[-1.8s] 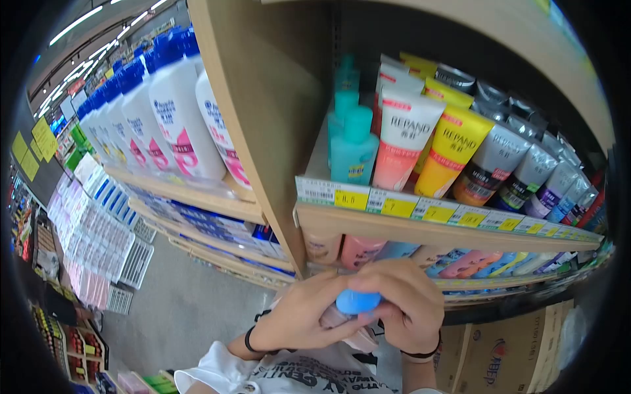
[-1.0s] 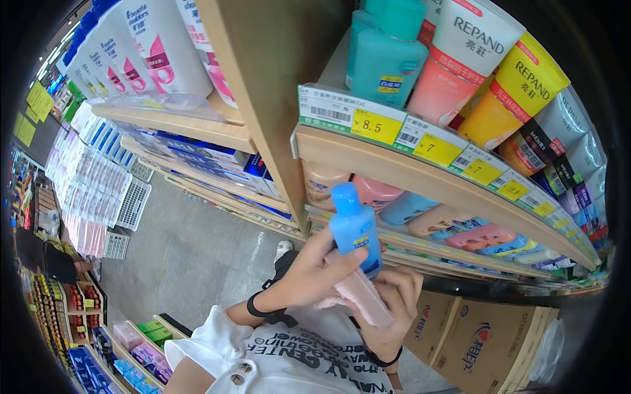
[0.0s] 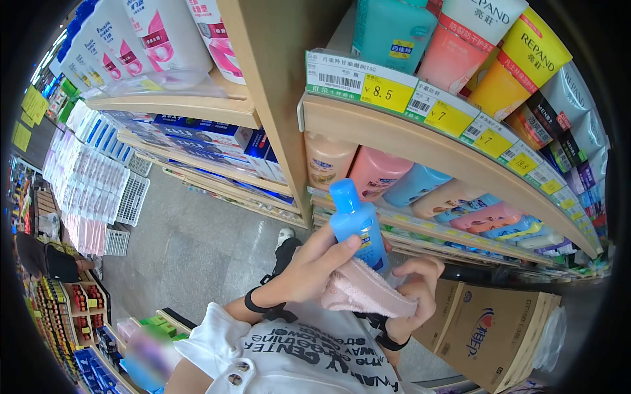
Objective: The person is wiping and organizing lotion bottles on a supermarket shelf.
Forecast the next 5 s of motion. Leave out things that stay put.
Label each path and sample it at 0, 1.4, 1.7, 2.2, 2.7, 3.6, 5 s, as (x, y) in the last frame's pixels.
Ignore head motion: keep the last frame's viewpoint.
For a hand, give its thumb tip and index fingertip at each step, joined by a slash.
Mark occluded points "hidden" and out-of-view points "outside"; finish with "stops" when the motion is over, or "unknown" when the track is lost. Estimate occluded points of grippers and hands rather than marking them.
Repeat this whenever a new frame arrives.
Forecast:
small blue lotion bottle: (357, 227) (399, 256) (403, 263) (412, 285) (406, 277) (368, 288) (360, 308)
pink cleaning cloth: (365, 292) (388, 255) (400, 269) (414, 294) (404, 283) (385, 286) (378, 290)
left hand: (359, 234)/(372, 214) (393, 305)/(372, 261) (388, 311)/(360, 275) (387, 313)/(383, 251) (373, 258)/(380, 228) (378, 289)/(385, 263) (372, 325)/(373, 296)
right hand: (385, 288)/(393, 287) (354, 283)/(403, 241) (387, 266)/(423, 230) (392, 280)/(416, 239) (365, 288)/(386, 250) (353, 292)/(371, 252) (337, 303)/(360, 271)

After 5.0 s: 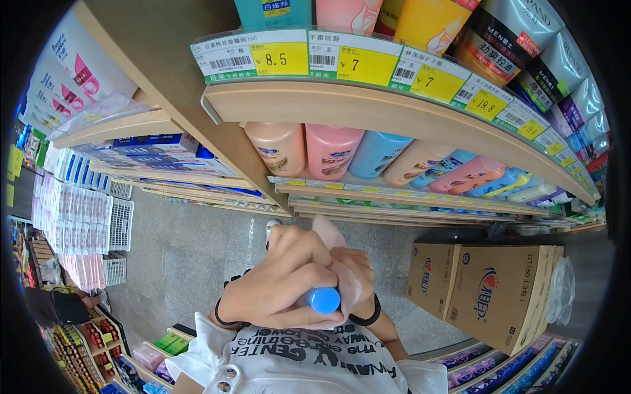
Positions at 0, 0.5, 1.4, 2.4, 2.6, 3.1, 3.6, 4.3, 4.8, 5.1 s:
small blue lotion bottle: (321, 298) (296, 287) (293, 256) (311, 253) (308, 259) (306, 252) (292, 234) (290, 240) (306, 233) (295, 218)
pink cleaning cloth: (342, 276) (321, 295) (322, 278) (320, 281) (320, 281) (312, 279) (303, 265) (306, 273) (381, 231) (361, 223)
left hand: (336, 317)/(328, 286) (324, 291)/(306, 292) (324, 235)/(314, 246) (325, 242)/(314, 241) (322, 231)/(311, 237) (310, 205)/(307, 227) (279, 193)/(285, 216) (257, 191)/(277, 214) (276, 213)/(260, 201) (265, 199)/(247, 195)
right hand: (301, 295)/(315, 258) (306, 322)/(285, 276) (298, 275)/(307, 225) (317, 253)/(304, 234) (323, 253)/(303, 233) (311, 273)/(302, 237) (293, 264)/(297, 228) (297, 270)/(299, 227) (360, 232)/(360, 216) (331, 260)/(326, 246)

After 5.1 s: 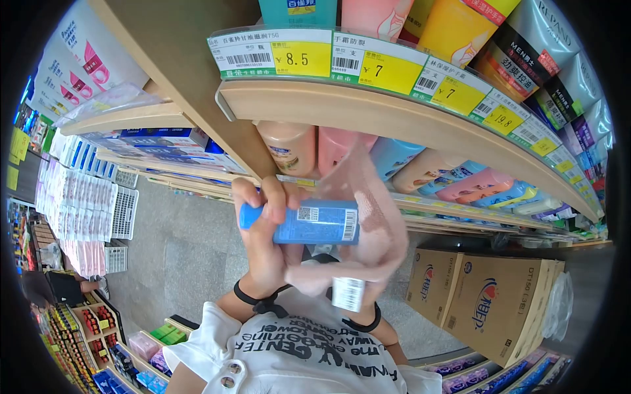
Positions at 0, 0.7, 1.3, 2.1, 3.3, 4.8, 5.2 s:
small blue lotion bottle: (306, 222) (296, 227) (357, 268) (369, 285) (362, 279) (382, 262) (409, 242)
pink cleaning cloth: (370, 229) (360, 247) (383, 264) (408, 271) (388, 269) (390, 268) (375, 257)
left hand: (277, 201)/(257, 196) (323, 235)/(280, 204) (366, 275)/(357, 246) (365, 308)/(366, 272) (362, 285)/(354, 274) (361, 276)/(346, 241) (364, 271)/(346, 216)
right hand: (337, 264)/(333, 250) (374, 240)/(372, 226) (373, 271)/(382, 244) (405, 255)/(421, 241) (428, 253)/(404, 224) (374, 236)/(416, 221) (391, 260)/(383, 224)

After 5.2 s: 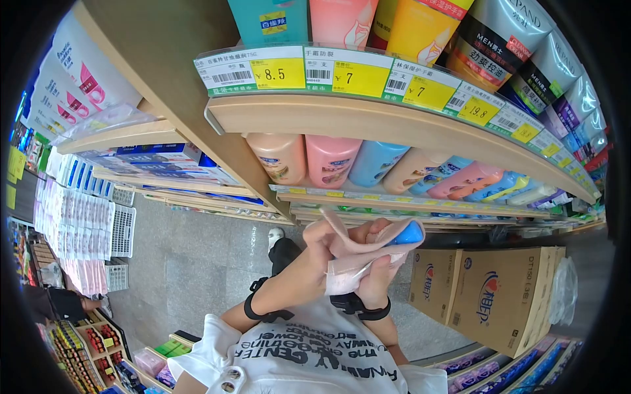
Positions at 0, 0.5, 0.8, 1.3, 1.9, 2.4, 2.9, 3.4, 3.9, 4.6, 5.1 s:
small blue lotion bottle: (399, 239) (355, 245) (347, 261) (331, 270) (320, 242) (318, 246) (285, 244) (293, 228) (289, 232) (184, 221) (120, 7)
pink cleaning cloth: (367, 256) (357, 265) (346, 281) (341, 287) (337, 269) (334, 270) (327, 234) (308, 187) (262, 184) (134, 182) (113, 117)
left hand: (358, 271)/(335, 218) (346, 263)/(360, 243) (340, 274)/(360, 246) (329, 283)/(345, 257) (296, 239)/(303, 236) (289, 250)/(308, 242) (267, 245)/(273, 229) (272, 241)/(274, 231) (281, 243)/(287, 195) (202, 189)/(171, 146) (170, 66)/(97, 46)
right hand: (382, 257)/(373, 224) (336, 270)/(342, 235) (354, 282)/(342, 256) (334, 297)/(329, 261) (337, 260)/(337, 235) (343, 257)/(338, 256) (323, 238)/(339, 202) (292, 226)/(298, 189) (244, 243)/(269, 198) (188, 250)/(165, 195) unknown

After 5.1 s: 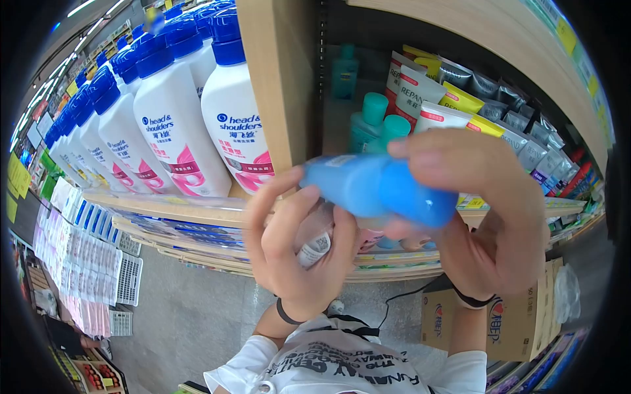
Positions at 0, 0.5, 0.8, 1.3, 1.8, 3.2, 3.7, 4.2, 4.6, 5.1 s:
small blue lotion bottle: (370, 187) (353, 154) (345, 151) stops
pink cleaning cloth: (315, 236) (346, 247) (349, 253) (357, 267) (356, 265) (362, 253) (364, 256) (362, 268) stops
small teal lotion bottle: (391, 138) (391, 138) (391, 138) (391, 138) (391, 138) (391, 138) (391, 138) (391, 138) (391, 138) (394, 157)
small teal lotion bottle: (368, 126) (368, 126) (368, 126) (368, 126) (368, 126) (368, 126) (374, 116) (380, 123) (380, 122) (375, 137)
left hand: (339, 201)/(307, 183) (328, 207)/(313, 175) (323, 212)/(323, 169) (334, 217)/(333, 167) (331, 217)/(341, 168) (339, 195)/(348, 164) (335, 192)/(352, 158) (334, 176)/(332, 149) (336, 177)/(334, 145) (328, 185)/(335, 142)
right hand: (394, 214)/(413, 155) (373, 171)/(376, 123) (364, 155)/(366, 109) (351, 154)/(352, 109) (427, 121)/(423, 92) (417, 118)/(388, 82) (406, 101)/(383, 88) (391, 88)/(398, 88) (407, 102)/(400, 87) (412, 137)/(411, 110)

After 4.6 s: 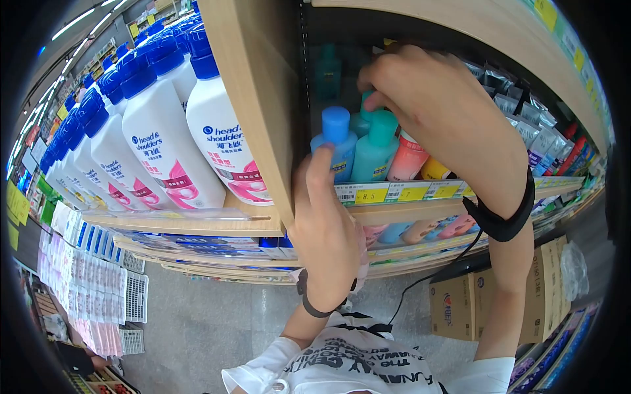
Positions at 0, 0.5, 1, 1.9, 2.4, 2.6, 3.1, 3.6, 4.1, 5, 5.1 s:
pink cleaning cloth: (361, 264) (359, 267) (303, 285) (330, 264) (378, 305) (381, 302) (448, 283) (418, 281) (423, 279) (419, 300) (433, 294)
small teal lotion bottle: (376, 152) (373, 152) (371, 150) (422, 285) (358, 275) (355, 262) (388, 276) (416, 264) (398, 281) (372, 268) (371, 268)
small teal lotion bottle: (365, 118) (362, 134) stops
left hand: (325, 178)/(320, 147) (319, 186)/(320, 143) (338, 197)/(344, 156) (399, 279)/(402, 245) (374, 287)/(372, 272) (377, 273)/(378, 262) (406, 290)/(402, 275) (412, 293)/(407, 266) (412, 298)/(404, 271) (400, 284)/(391, 267) (399, 285)/(390, 267)
right hand: (389, 96)/(380, 82) (397, 130)/(393, 103) (400, 129)/(388, 103) (434, 312)/(461, 279) (383, 306)/(388, 269) (372, 305)/(373, 295) (479, 279)/(460, 271) (408, 287)/(411, 267) (415, 274)/(429, 243) (447, 281)/(435, 275) (473, 268)/(458, 257)

